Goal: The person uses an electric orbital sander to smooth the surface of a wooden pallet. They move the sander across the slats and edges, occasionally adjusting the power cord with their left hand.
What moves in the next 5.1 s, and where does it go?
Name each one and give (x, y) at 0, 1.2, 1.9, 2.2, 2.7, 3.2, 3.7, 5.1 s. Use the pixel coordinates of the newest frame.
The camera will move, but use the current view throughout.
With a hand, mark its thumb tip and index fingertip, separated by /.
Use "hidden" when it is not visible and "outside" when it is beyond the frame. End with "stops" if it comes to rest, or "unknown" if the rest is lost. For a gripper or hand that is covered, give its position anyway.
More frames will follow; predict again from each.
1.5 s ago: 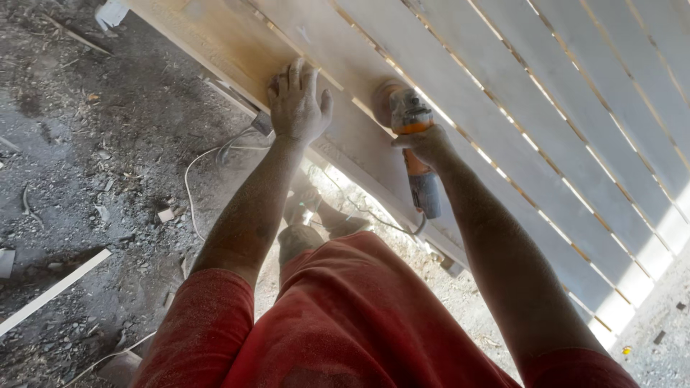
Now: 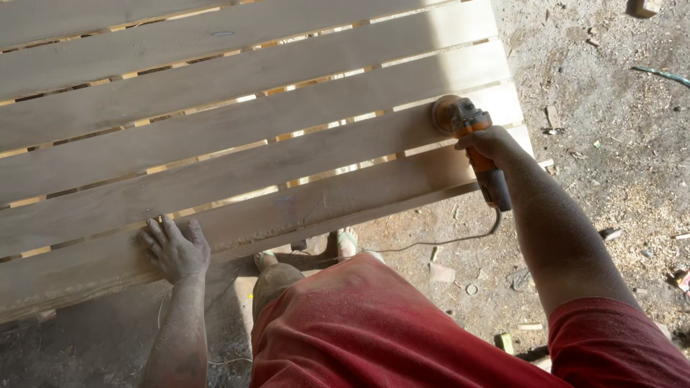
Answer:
orange and grey electric sander: (477, 145) (480, 131) (392, 151) (261, 177) (192, 190) (489, 122) (616, 102) (519, 130)
black sander power cord: (442, 241) (448, 217) (372, 242) (295, 255) (232, 293) (376, 262) (431, 281) outside
left hand: (193, 220)/(160, 213) (192, 223)/(163, 214) (189, 222)/(165, 214) (185, 230)/(183, 233) (235, 298)/(237, 304) (364, 270)/(358, 272) (400, 294)/(396, 308) outside
right hand: (459, 148)/(468, 143) (463, 135)/(473, 130) (374, 160)/(384, 150) (249, 193)/(256, 175) (182, 199)/(184, 176) (483, 123)/(473, 105) (608, 116)/(602, 97) (529, 145)/(515, 127)

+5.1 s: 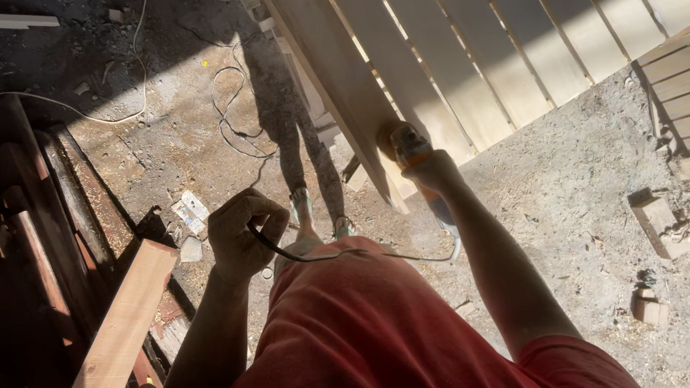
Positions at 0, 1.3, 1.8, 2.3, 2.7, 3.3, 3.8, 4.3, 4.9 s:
orange and grey electric sander: (418, 167) (381, 118) (350, 45) (396, 150) (429, 226) (412, 137) (403, 127) (444, 192) (382, 72)
black sander power cord: (296, 258) (107, 227) (87, 204) (134, 183) (243, 180) (227, 207) (204, 262) (270, 240) (148, 125)
left hand: (288, 208)/(277, 212) (82, 166)/(79, 157) (51, 160)/(44, 154) (122, 139)/(96, 108) (261, 143)/(239, 109) (231, 166)/(209, 138) (179, 217)/(155, 191) (267, 203)/(242, 174) (134, 91)/(114, 75)
right hand: (406, 178)/(421, 167) (363, 122)/(380, 115) (331, 51)/(351, 40) (380, 156)/(396, 153) (412, 224)/(427, 215) (400, 152)/(415, 140) (390, 142)/(406, 127) (430, 202)/(444, 194) (372, 84)/(384, 76)

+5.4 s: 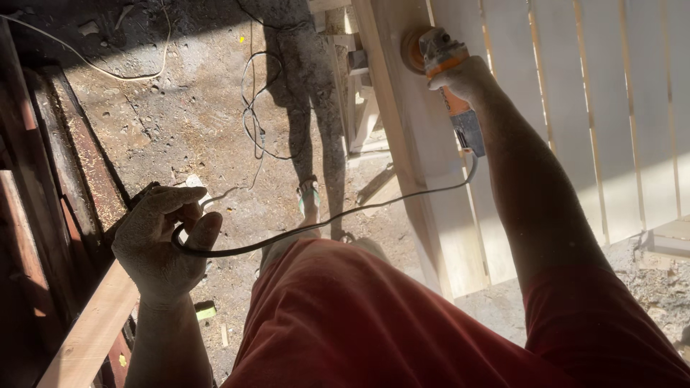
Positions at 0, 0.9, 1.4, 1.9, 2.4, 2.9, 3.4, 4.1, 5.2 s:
orange and grey electric sander: (450, 84) (480, 235) (479, 205) (445, 44) outside (455, 139) (456, 242) (424, 99) (425, 131)
black sander power cord: (226, 253) (357, 329) (333, 246) (238, 90) (191, 58) (234, 156) (301, 224) (206, 17) (268, 17)
left hand: (219, 215)/(198, 190) (364, 298)/(352, 262) (339, 220)/(326, 182) (236, 59)/(220, 24) (171, 9)/outside (230, 111)/(218, 63) (314, 188)/(305, 152) outside outside
right hand: (431, 89)/(447, 75) (466, 246)/(479, 236) (463, 215)/(472, 206) (424, 58)/(437, 47) outside (437, 146)/(449, 137) (439, 240)/(448, 237) (405, 94)/(420, 97) (407, 126)/(422, 126)

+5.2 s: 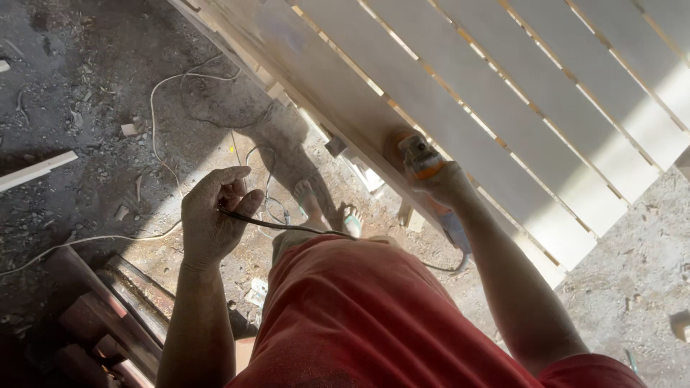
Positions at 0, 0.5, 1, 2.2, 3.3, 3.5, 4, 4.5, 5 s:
orange and grey electric sander: (429, 180) (500, 250) (426, 140) (377, 100) (379, 89) (363, 63) (439, 162) (403, 146) (309, 56)
black sander power cord: (270, 225) (364, 230) (259, 157) (224, 137) (221, 133) (220, 141) (271, 166) (273, 170) (189, 121)
left hand: (258, 192)/(247, 171) (368, 206)/(355, 185) (248, 126)/(239, 116) (210, 107)/(205, 99) (202, 101)/(198, 94) (207, 112)/(198, 104) (263, 140)/(255, 125) (264, 145)/(255, 132) (168, 101)/(163, 94)
right hand: (411, 186)/(423, 175) (480, 254)/(489, 247) (410, 149)/(420, 138) (360, 118)/(368, 106) (362, 101)/(375, 92) (344, 70)/(359, 66) (421, 168)/(432, 161) (383, 151)/(396, 144) (290, 58)/(305, 53)

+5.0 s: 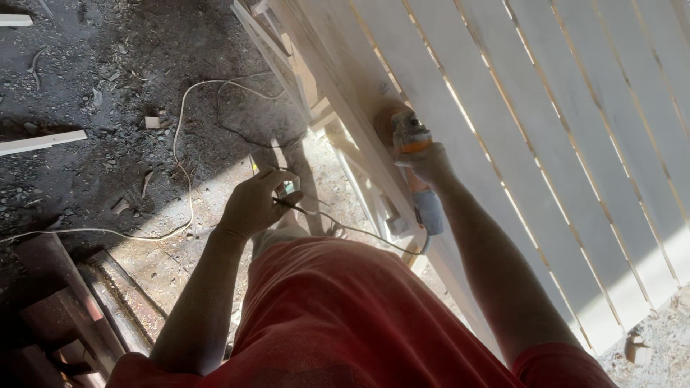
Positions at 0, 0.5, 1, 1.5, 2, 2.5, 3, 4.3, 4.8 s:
orange and grey electric sander: (413, 162) (378, 97) (390, 108) (436, 201) (409, 154) (370, 70) (383, 83) (381, 105) (334, 33)
black sander power cord: (313, 213) (272, 164) (286, 158) (325, 195) (290, 152) (251, 109) (257, 117) (256, 72) (246, 43)
left hand: (302, 194)/(291, 179) (258, 146)/(251, 131) (271, 142)/(261, 124) (313, 171)/(299, 155) (270, 126)/(261, 122) (217, 88)/(214, 77) (231, 100)/(224, 93) (232, 42)/(228, 32) (208, 11)/(206, 8)
right hand: (397, 160)/(408, 155) (359, 96)/(375, 94) (372, 110)/(388, 108) (422, 206)/(433, 200) (394, 154)/(407, 149) (352, 73)/(365, 69) (363, 94)/(376, 90) (361, 105)/(375, 105) (313, 42)/(331, 40)

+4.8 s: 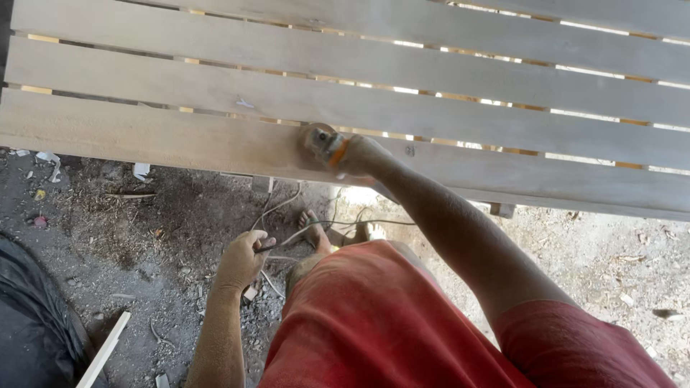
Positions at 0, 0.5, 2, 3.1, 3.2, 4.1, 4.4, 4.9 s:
orange and grey electric sander: (343, 154) (471, 175) (315, 144) (345, 146) (369, 148) (408, 168) (341, 157) (240, 135)
black sander power cord: (307, 227) (380, 240) (267, 234) (292, 248) (305, 246) (311, 258) (288, 257) (254, 254)
left hand: (274, 241)/(265, 237) (351, 228)/(341, 223) (230, 237)/(226, 231) (254, 248)/(246, 239) (272, 249)/(263, 242) (281, 262)/(270, 251) (259, 267)/(248, 263) (232, 283)/(225, 278)
right hand: (340, 177)/(344, 159) (463, 191)/(470, 176) (304, 163)/(312, 147) (341, 167)/(345, 152) (366, 170)/(370, 155) (394, 181)/(396, 157) (329, 171)/(337, 156) (226, 155)/(233, 133)

